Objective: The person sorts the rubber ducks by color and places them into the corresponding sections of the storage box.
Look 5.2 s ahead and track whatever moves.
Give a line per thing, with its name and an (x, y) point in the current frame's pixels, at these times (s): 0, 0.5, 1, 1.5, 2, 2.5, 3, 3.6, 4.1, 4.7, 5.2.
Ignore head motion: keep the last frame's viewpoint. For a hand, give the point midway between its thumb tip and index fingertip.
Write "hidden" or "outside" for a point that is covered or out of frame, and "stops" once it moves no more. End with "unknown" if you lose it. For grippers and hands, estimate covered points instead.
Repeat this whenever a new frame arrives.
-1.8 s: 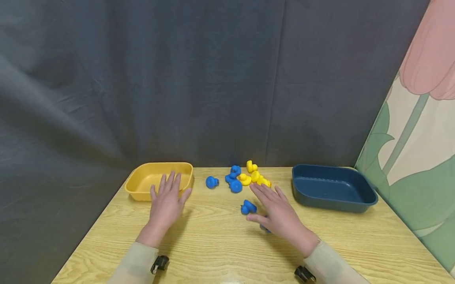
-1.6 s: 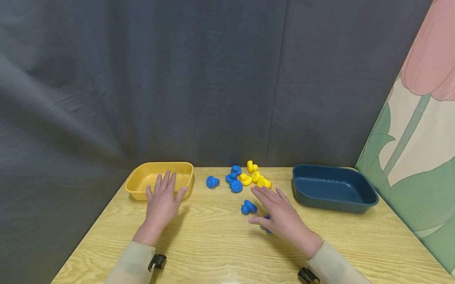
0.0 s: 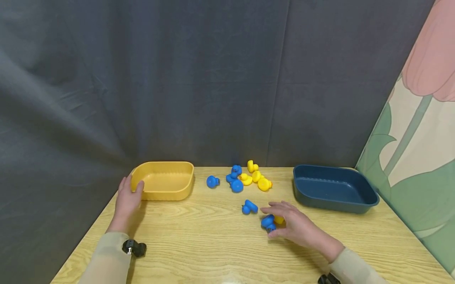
blue rubber duck: (268, 223) (268, 223) (266, 218) (266, 210) (262, 203) (245, 191) (222, 184) (202, 180) (192, 181) (188, 183) (189, 188)
right hand: (269, 223) (270, 223) (268, 220) (269, 212) (264, 205) (246, 194) (223, 186) (204, 180) (193, 182) stops

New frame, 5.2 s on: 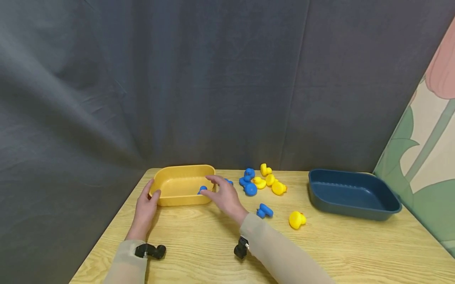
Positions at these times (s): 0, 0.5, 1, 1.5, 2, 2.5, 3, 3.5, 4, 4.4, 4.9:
blue rubber duck: (264, 211) (264, 211) (264, 211) (264, 211) (264, 211) (264, 211) (263, 210) (263, 211) (263, 208) (259, 199) (245, 187)
right hand: (209, 184) (224, 184) (244, 187) (262, 192) (270, 200) (270, 207) (271, 208) (271, 208) (270, 205) (267, 196) (254, 184)

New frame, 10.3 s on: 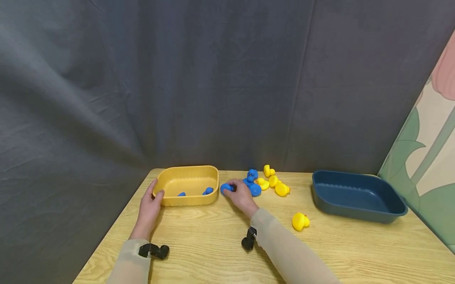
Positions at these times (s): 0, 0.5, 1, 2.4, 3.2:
blue rubber duck: (227, 189) (227, 185) (226, 179) (202, 185) (194, 191)
right hand: (230, 188) (232, 184) (230, 178) (209, 184) (226, 179)

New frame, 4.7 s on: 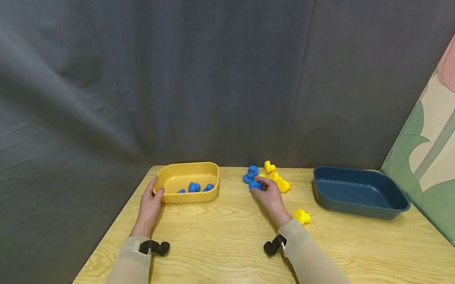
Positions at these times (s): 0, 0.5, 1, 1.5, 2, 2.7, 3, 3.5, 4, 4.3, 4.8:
blue rubber duck: (255, 186) (254, 188) (254, 189) (255, 189) (253, 187) (237, 179) (228, 177) (215, 177) (211, 177) (209, 177) (203, 185)
right hand: (259, 183) (259, 186) (260, 187) (260, 188) (258, 184) (243, 177) (234, 175) (220, 174) stops

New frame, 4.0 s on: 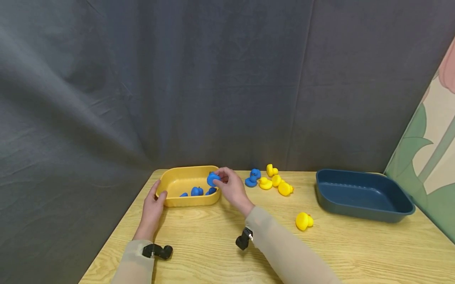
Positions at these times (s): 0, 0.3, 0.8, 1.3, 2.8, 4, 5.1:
blue rubber duck: (213, 180) (212, 180) (205, 188) stops
right hand: (219, 178) (218, 178) (220, 177) (234, 174) (251, 179) (249, 184) (249, 186)

